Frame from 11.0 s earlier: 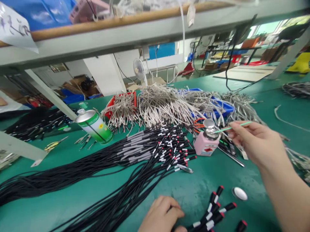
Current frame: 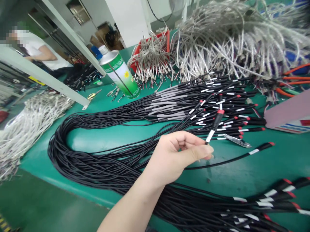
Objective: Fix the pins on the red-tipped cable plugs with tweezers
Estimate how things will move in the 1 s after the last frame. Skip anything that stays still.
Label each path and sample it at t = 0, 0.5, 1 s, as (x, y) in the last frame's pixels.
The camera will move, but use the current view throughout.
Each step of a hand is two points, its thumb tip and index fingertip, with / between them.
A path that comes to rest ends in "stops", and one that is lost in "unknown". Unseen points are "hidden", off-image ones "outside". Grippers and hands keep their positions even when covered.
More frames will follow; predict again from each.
black cable with red-tipped plug: (213, 130) (208, 133) (213, 136)
left hand: (221, 149)/(207, 149) (222, 157)/(208, 156) (224, 166)/(209, 158)

